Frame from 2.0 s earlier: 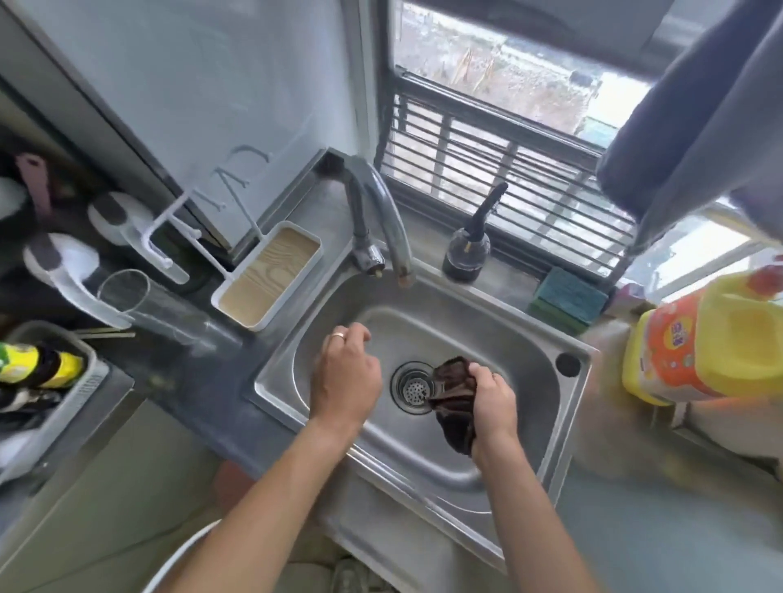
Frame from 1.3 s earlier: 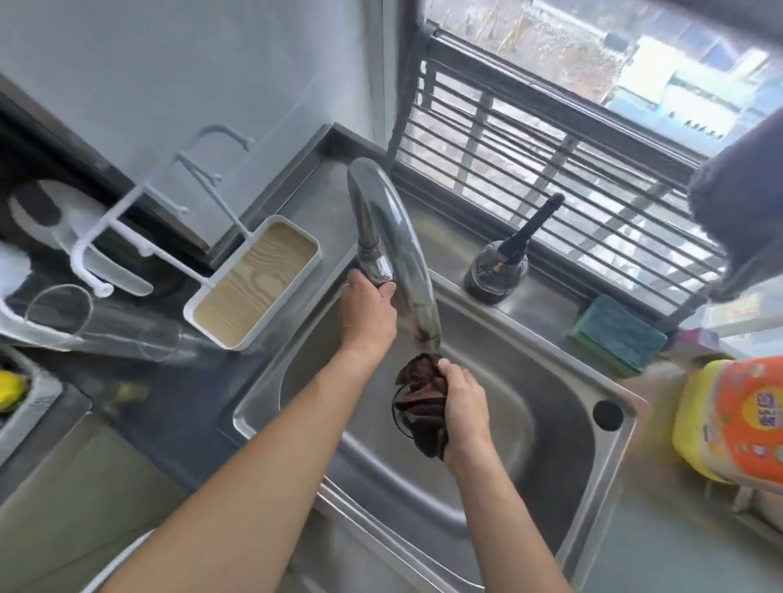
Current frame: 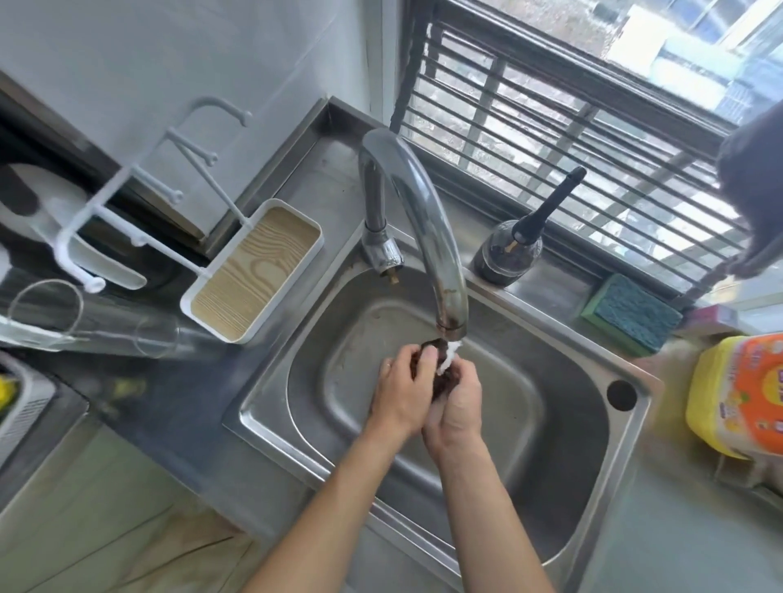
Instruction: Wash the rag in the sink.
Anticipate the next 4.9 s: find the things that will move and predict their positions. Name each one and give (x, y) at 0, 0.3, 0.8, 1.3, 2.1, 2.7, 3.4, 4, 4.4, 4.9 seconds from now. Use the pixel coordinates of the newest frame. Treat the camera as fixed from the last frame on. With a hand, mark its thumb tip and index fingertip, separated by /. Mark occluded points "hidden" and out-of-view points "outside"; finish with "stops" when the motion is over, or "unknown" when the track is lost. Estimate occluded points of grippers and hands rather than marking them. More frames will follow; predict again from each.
dark brown rag: (437, 369) (423, 387) (433, 383) (422, 401) (427, 391) (427, 393) (428, 386) (422, 401) (417, 390) (414, 388)
left hand: (432, 353)/(430, 359) (412, 356)/(413, 353) (416, 355)/(416, 360) (427, 351)/(444, 364) (406, 365)/(423, 369) (418, 356)/(433, 375) (406, 351)/(423, 363) (425, 357)/(440, 376) (408, 347)/(411, 356) (415, 354)/(427, 366)
right hand: (445, 360)/(426, 355) (425, 358)/(426, 364) (459, 364)/(456, 344) (439, 337)/(427, 369) (445, 358)/(435, 366) (441, 351)/(433, 364) (441, 357)/(431, 360) (438, 346)/(434, 369) (428, 363)/(426, 374) (424, 355)/(423, 373)

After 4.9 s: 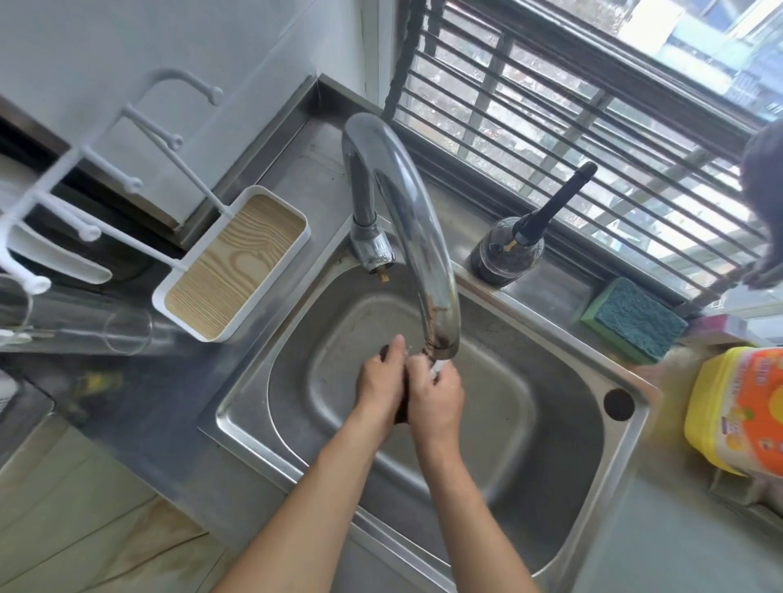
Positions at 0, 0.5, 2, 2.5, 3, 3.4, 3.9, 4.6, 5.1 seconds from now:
dark brown rag: (403, 391) (396, 381) (406, 385) (425, 396) (415, 404) (400, 398) (410, 394) (422, 406) (395, 400)
left hand: (406, 355)/(417, 367) (402, 347)/(402, 362) (400, 356)/(420, 363) (430, 373)/(420, 380) (415, 358)/(430, 379) (391, 342)/(415, 371) (398, 354)/(411, 366) (424, 379)/(434, 390) (405, 347)/(413, 375)
right hand: (414, 359)/(413, 377) (421, 361)/(407, 383) (405, 369)/(404, 347) (431, 362)/(422, 367) (421, 350)/(410, 371) (403, 378)/(397, 395) (431, 357)/(412, 373) (443, 351)/(427, 376) (406, 369)/(409, 409)

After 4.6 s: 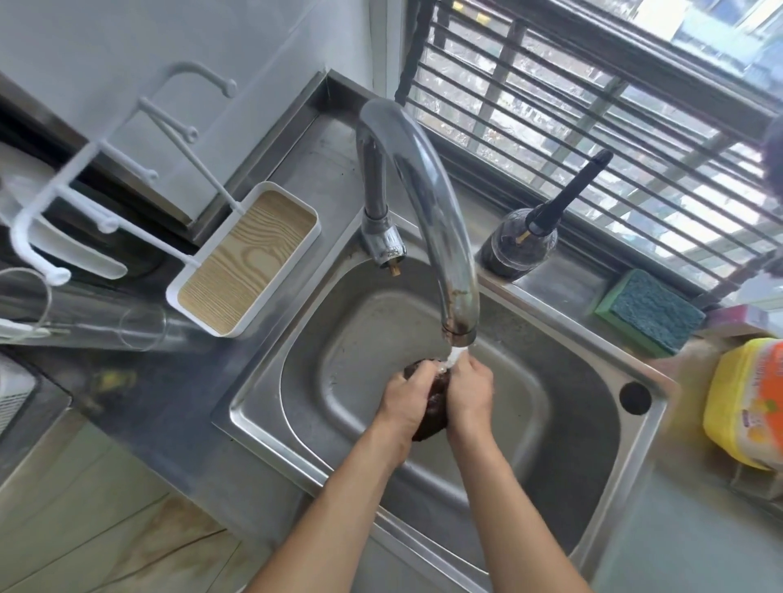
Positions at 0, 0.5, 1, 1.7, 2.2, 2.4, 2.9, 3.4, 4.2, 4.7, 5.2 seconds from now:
dark brown rag: (434, 401) (407, 395) (416, 379) (431, 406) (437, 399) (438, 394) (424, 377) (409, 391) (423, 377) (434, 390) (437, 400)
left hand: (435, 373)/(446, 384) (416, 341)/(424, 370) (408, 352)/(411, 348) (441, 368)/(449, 383) (435, 367)/(446, 380) (418, 372)/(443, 389) (406, 339)/(434, 369) (408, 340)/(427, 365) (404, 341)/(418, 347) (437, 361)/(447, 376) (437, 357)/(442, 391)
right hand: (455, 346)/(438, 370) (418, 363)/(422, 403) (441, 384)/(427, 373) (462, 345)/(443, 370) (470, 345)/(453, 364) (464, 343)/(458, 348) (428, 375)/(426, 386) (424, 367)/(429, 406) (452, 377)/(438, 370) (453, 345)/(453, 367) (470, 349)/(456, 369)

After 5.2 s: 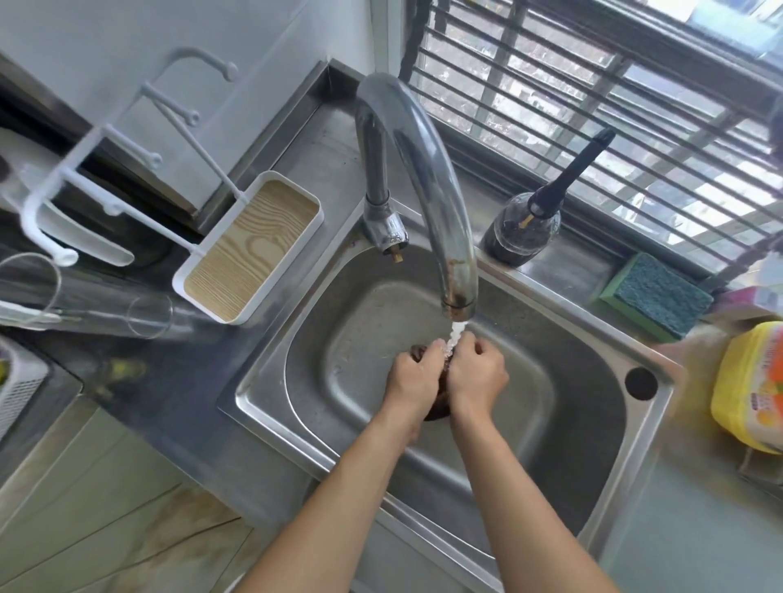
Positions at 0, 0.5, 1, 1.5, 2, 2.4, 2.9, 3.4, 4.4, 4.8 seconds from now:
dark brown rag: (440, 386) (437, 370) (428, 368) (438, 388) (448, 368) (414, 375) (418, 389) (436, 389) (413, 371) (441, 366)
left hand: (441, 344)/(446, 377) (417, 334)/(430, 352) (420, 330)/(431, 369) (436, 354)/(445, 375) (437, 340)/(446, 355) (413, 327)/(425, 351) (420, 333)/(433, 359) (432, 345)/(444, 365) (421, 331)/(429, 349) (424, 334)/(433, 349)
right hand: (474, 337)/(459, 356) (453, 327)/(457, 341) (443, 367)/(437, 395) (468, 330)/(453, 355) (466, 314)/(464, 330) (423, 361)/(416, 384) (432, 336)/(434, 371) (463, 327)/(450, 354) (427, 349)/(426, 382) (462, 333)/(455, 341)

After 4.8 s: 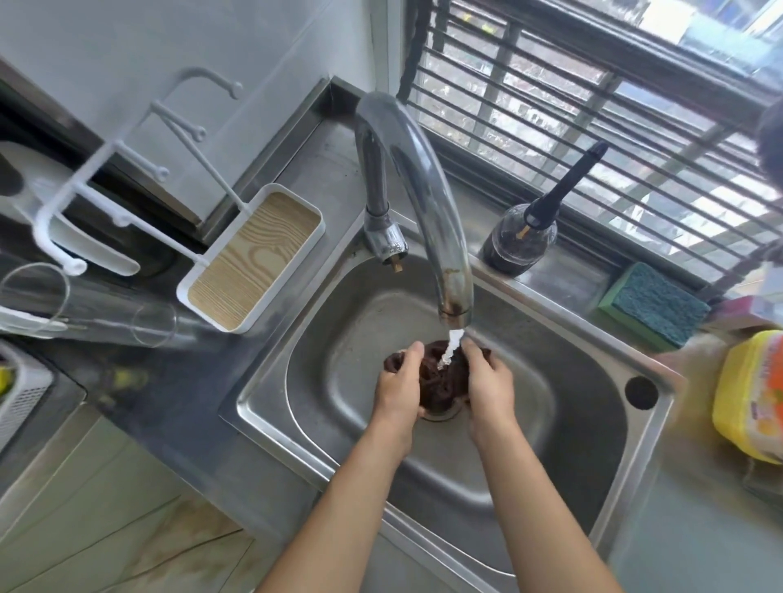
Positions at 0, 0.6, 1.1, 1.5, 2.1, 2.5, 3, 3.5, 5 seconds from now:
dark brown rag: (440, 375) (440, 389) (431, 391) (444, 382) (407, 400) (406, 370) (425, 368) (418, 385) (440, 377)
left hand: (423, 343)/(432, 358) (435, 347)/(449, 377) (432, 342)/(439, 376) (429, 347)/(447, 367) (413, 349)/(429, 381) (396, 324)/(412, 359) (403, 333)/(417, 352) (420, 330)/(430, 362) (425, 361)/(439, 368)
right hand: (461, 343)/(454, 351) (467, 337)/(449, 363) (457, 348)/(442, 375) (475, 344)/(454, 357) (419, 368)/(425, 400) (409, 371)/(413, 400) (440, 373)/(443, 372) (437, 363)/(425, 377) (464, 359)/(461, 348)

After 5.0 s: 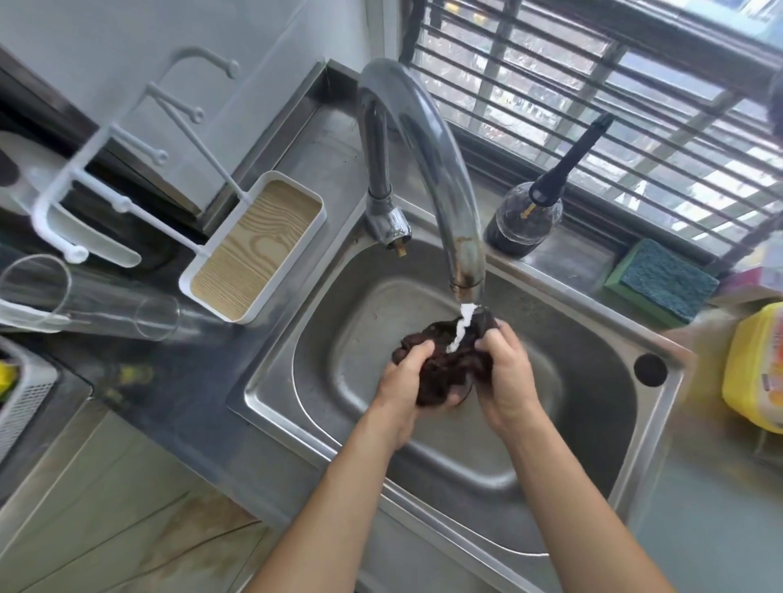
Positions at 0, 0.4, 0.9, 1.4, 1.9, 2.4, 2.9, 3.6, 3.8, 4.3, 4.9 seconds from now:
dark brown rag: (448, 361) (434, 382) (463, 375) (426, 361) (438, 389) (425, 358) (431, 405) (459, 373) (416, 376) (423, 376) (422, 372)
left hand: (432, 345)/(446, 353) (445, 339)/(460, 358) (457, 350)/(469, 372) (413, 330)/(431, 352) (434, 336)/(447, 365) (417, 328)/(437, 350) (439, 349)/(453, 371) (458, 347)/(471, 368) (428, 335)/(441, 354) (424, 338)/(443, 353) (424, 345)/(443, 361)
right hand: (471, 342)/(468, 331) (453, 336)/(452, 363) (487, 318)/(479, 345) (422, 362)/(431, 391) (455, 338)/(451, 365) (425, 365)/(428, 388) (449, 336)/(449, 368) (494, 311)/(475, 338) (434, 348)/(431, 379) (439, 341)/(442, 375) (437, 348)/(437, 376)

